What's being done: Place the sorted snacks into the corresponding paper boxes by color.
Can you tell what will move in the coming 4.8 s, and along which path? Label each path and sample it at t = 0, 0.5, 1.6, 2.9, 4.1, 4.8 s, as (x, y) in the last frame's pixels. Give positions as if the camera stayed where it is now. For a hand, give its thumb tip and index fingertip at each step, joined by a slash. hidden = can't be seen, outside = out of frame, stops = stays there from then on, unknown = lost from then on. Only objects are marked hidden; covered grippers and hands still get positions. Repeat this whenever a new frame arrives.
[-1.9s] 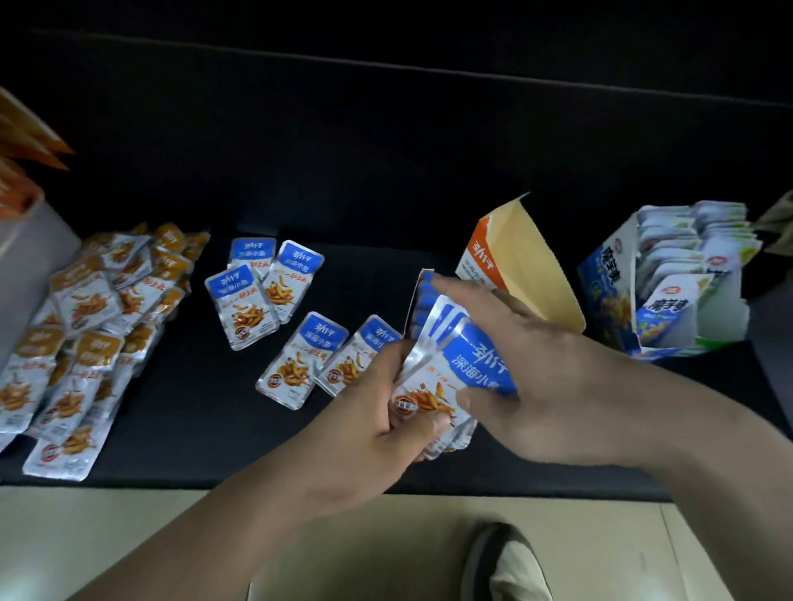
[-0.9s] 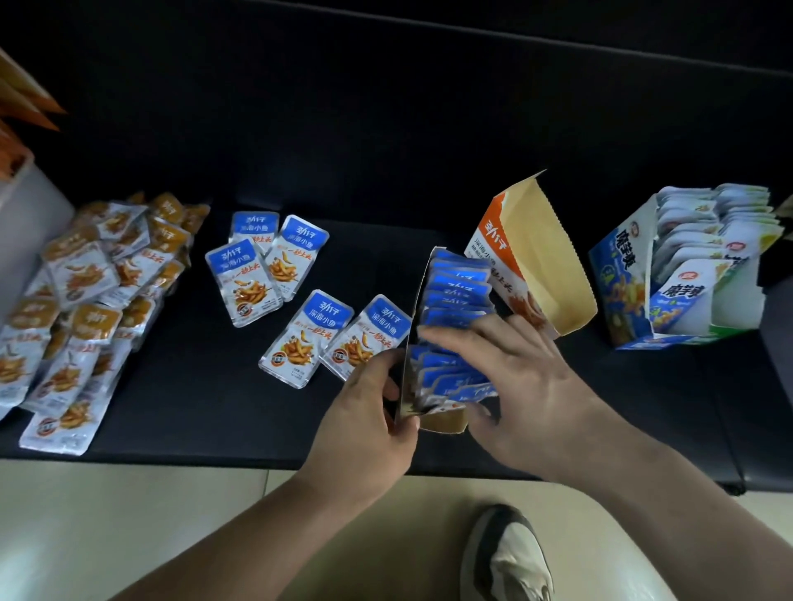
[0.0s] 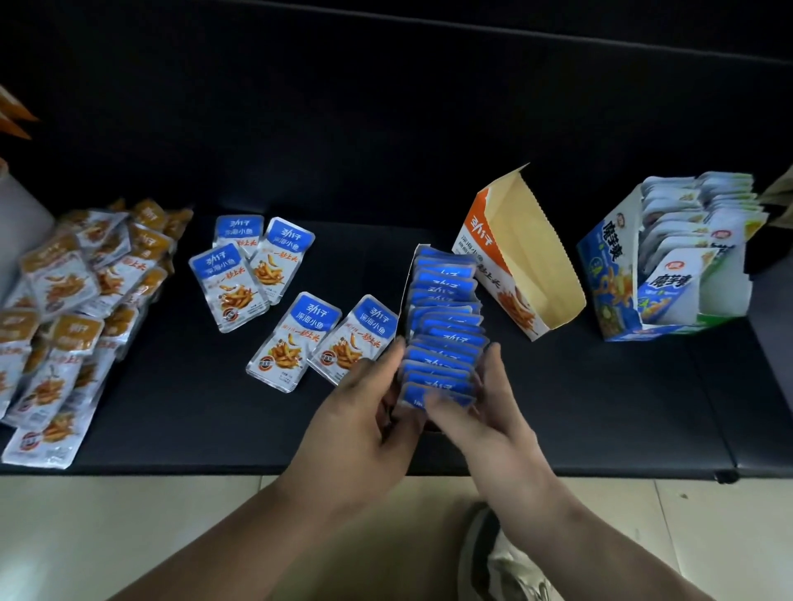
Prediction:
bunch of five blue snack packets: (290, 309) (290, 309) (298, 317) (266, 348) (265, 327) (245, 312)
left hand: (422, 405)/(416, 335) (445, 413)/(394, 316) (319, 386)/(310, 320) (229, 411)/(254, 346) (270, 336)/(280, 338) (253, 366)/(241, 310)
right hand: (420, 390)/(471, 333) (478, 339)/(482, 310) (280, 363)/(266, 357) (296, 357)/(326, 333) (298, 370)/(272, 335) (198, 347)/(257, 241)

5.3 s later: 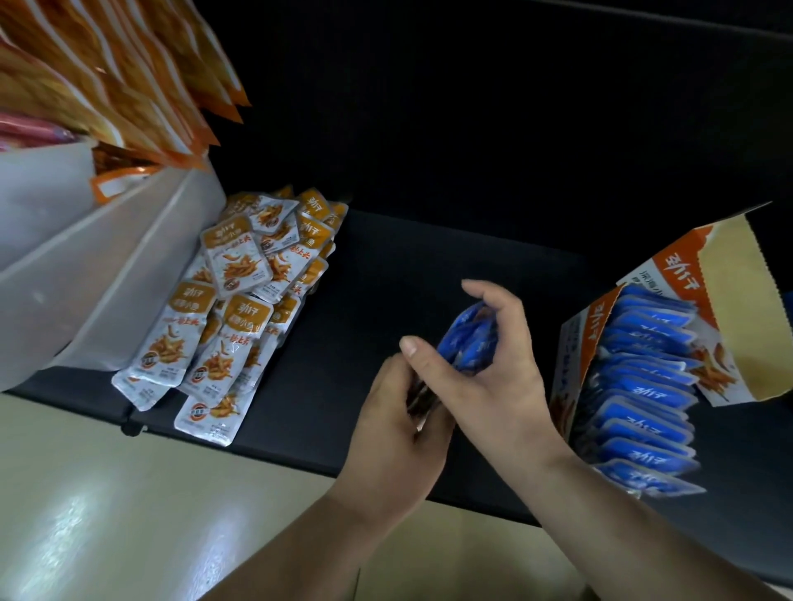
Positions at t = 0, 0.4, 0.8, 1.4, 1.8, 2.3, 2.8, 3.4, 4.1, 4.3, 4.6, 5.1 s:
bunch of five blue snack packets: (458, 347) (463, 343) (493, 319) (694, 310) (698, 413) (724, 393) outside (750, 368) (771, 365) (771, 374) outside (773, 408)
left hand: (450, 397)/(448, 353) (458, 388)/(459, 346) (481, 396)/(489, 344) (712, 393)/(720, 335) (703, 451)/(697, 419) (736, 441)/(742, 369) outside (745, 451)/(742, 381) (719, 417)/(750, 355) (720, 420)/(742, 384) (651, 451)/(680, 400) (683, 543)/(654, 469)
right hand: (407, 352)/(461, 285) (411, 348)/(456, 289) (436, 327)/(478, 261) (705, 268)/(736, 262) (752, 412)/(757, 336) (753, 389)/outside outside (792, 371)/outside outside outside outside (789, 424)/outside

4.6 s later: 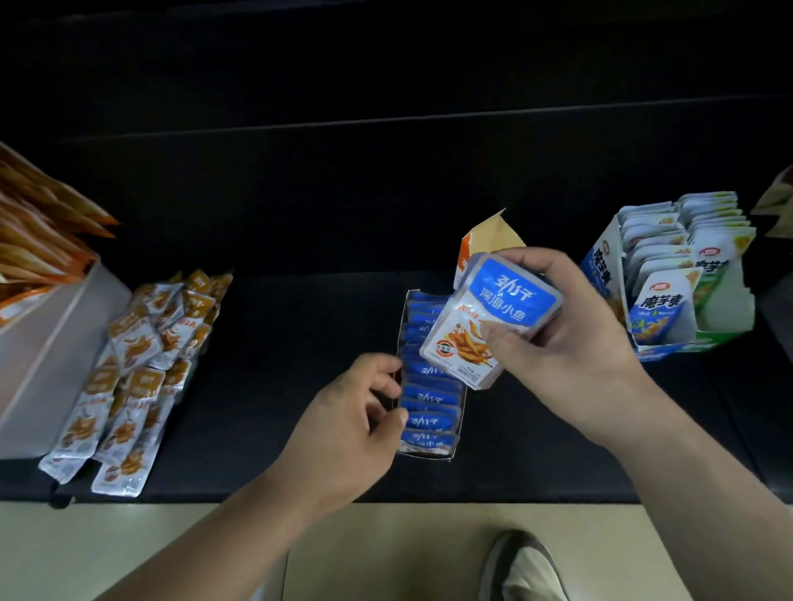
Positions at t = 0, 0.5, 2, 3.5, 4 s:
bunch of five blue snack packets: (489, 320) (455, 360) (432, 377) stops
left hand: (407, 412)/(410, 370) (427, 473)/(411, 425) (415, 435)/(421, 377) (419, 458)/(406, 394) (422, 468)/(407, 389)
right hand: (482, 332)/(495, 267) (456, 369)/(457, 309) (425, 377)/(454, 333) (463, 389)/(452, 401) (449, 387)/(449, 390)

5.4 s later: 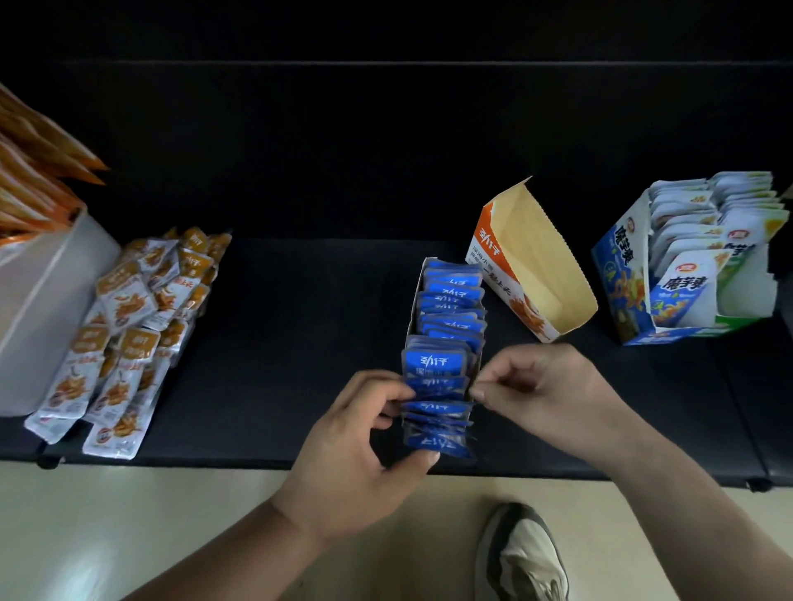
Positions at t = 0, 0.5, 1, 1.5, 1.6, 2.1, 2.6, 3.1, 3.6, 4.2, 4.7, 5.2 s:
paper box of blue snack packets: (444, 354) (444, 354) (449, 347) (446, 352) (445, 351) (442, 349) (442, 353) (439, 365) (642, 460) (601, 329) (599, 327) (589, 287)
empty orange and white paper box: (530, 263) (530, 263) (530, 263) (530, 263) (530, 263) (531, 257) (499, 250) (503, 266) stops
bunch of five blue snack packets: (436, 369) (434, 361) (446, 360) (446, 365) (443, 363) (438, 361) (441, 362) (438, 378) (661, 475) (608, 343) (608, 338) (598, 293)
left hand: (431, 452)/(415, 393) (439, 450)/(412, 357) (457, 442)/(434, 342) (444, 444)/(414, 337) (449, 445)/(422, 336) (453, 452)/(398, 324) (456, 459)/(421, 335) (467, 481)/(449, 376) outside/(680, 498) (659, 419)/(637, 344) (600, 405)/(595, 376) (555, 340)/(537, 308)
right hand: (473, 391)/(478, 394) (466, 377)/(465, 383) (481, 330)/(470, 327) (487, 351)/(462, 366) (475, 355)/(454, 351) (541, 333)/(545, 310) (493, 301)/(470, 308) (500, 387)/(460, 387) outside/(714, 510) (669, 353)/(620, 364) (617, 394)/(610, 376) (606, 338)/(584, 363)

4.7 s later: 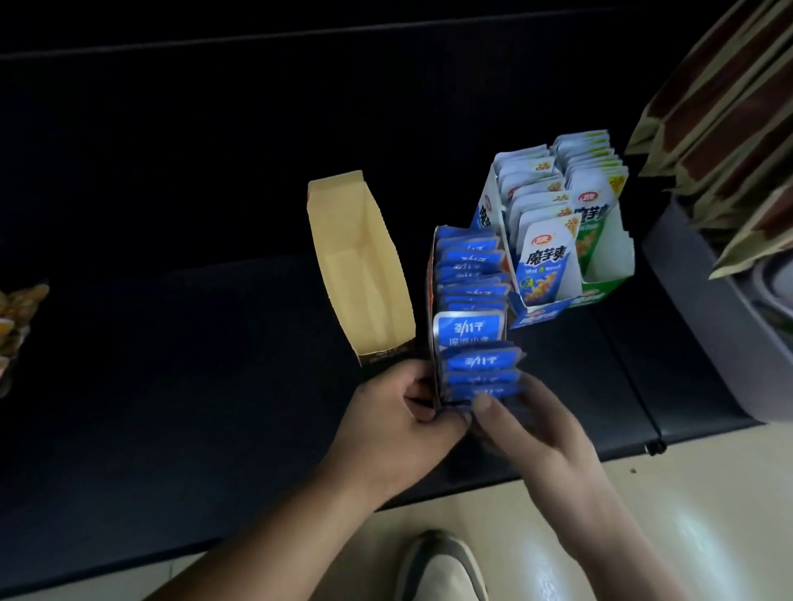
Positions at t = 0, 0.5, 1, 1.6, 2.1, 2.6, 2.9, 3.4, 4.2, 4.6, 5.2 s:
paper box of blue snack packets: (471, 317) (457, 277) (458, 259) stops
empty orange and white paper box: (361, 268) (361, 265) (364, 264) (379, 272) (284, 308) (274, 296) stops
bunch of five blue snack packets: (470, 331) (454, 283) (451, 256) (451, 256) (451, 256) hidden hidden hidden hidden hidden hidden
stack of orange snack packets: outside outside outside outside outside outside outside outside (34, 452) (88, 415) (130, 399)
pile of orange snack packets: (15, 322) (15, 322) (15, 322) (15, 322) (15, 322) (15, 322) (15, 322) outside outside outside outside
left hand: (470, 409)/(463, 376) (413, 345)/(394, 311) (364, 340)/(354, 303) (372, 350)/(356, 299) (254, 387)/(254, 330) (59, 429)/(75, 401) outside outside outside (66, 417)/(55, 373) (67, 455)/(46, 398)
right hand: (469, 399)/(470, 375) (452, 336)/(453, 363) (442, 321)/(445, 326) (417, 370)/(412, 345) (301, 358)/(292, 358) outside outside outside (41, 436)/(43, 378) (49, 405)/(24, 365) (102, 372)/(128, 302)

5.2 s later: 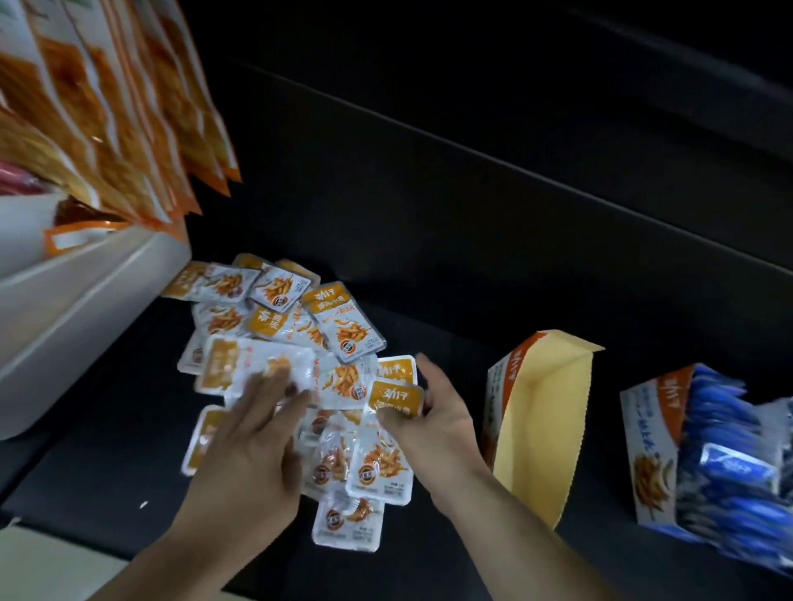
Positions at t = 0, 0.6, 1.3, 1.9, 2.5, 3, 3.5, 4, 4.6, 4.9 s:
stack of orange snack packets: (382, 440) (386, 445) (358, 432) (424, 402) (438, 407) (476, 400) (554, 432) (574, 430) (564, 446) (576, 444)
left hand: (296, 458)/(308, 396) (289, 462)/(253, 375) (327, 430)/(330, 402) (395, 385)/(396, 378) (411, 402)/(419, 362) (482, 416)/(487, 355) (545, 451)/(549, 434) (566, 462)/(560, 428) (560, 479)/(559, 413) (579, 476)/(576, 401)
right hand: (381, 407)/(416, 350) (388, 414)/(402, 378) (386, 410)/(411, 365) (467, 388)/(499, 330) (484, 396)/(509, 341) (471, 406)/(500, 340) (550, 439)/(589, 333) (587, 447)/(594, 363) (612, 384)/(571, 377) (622, 372)/(607, 367)

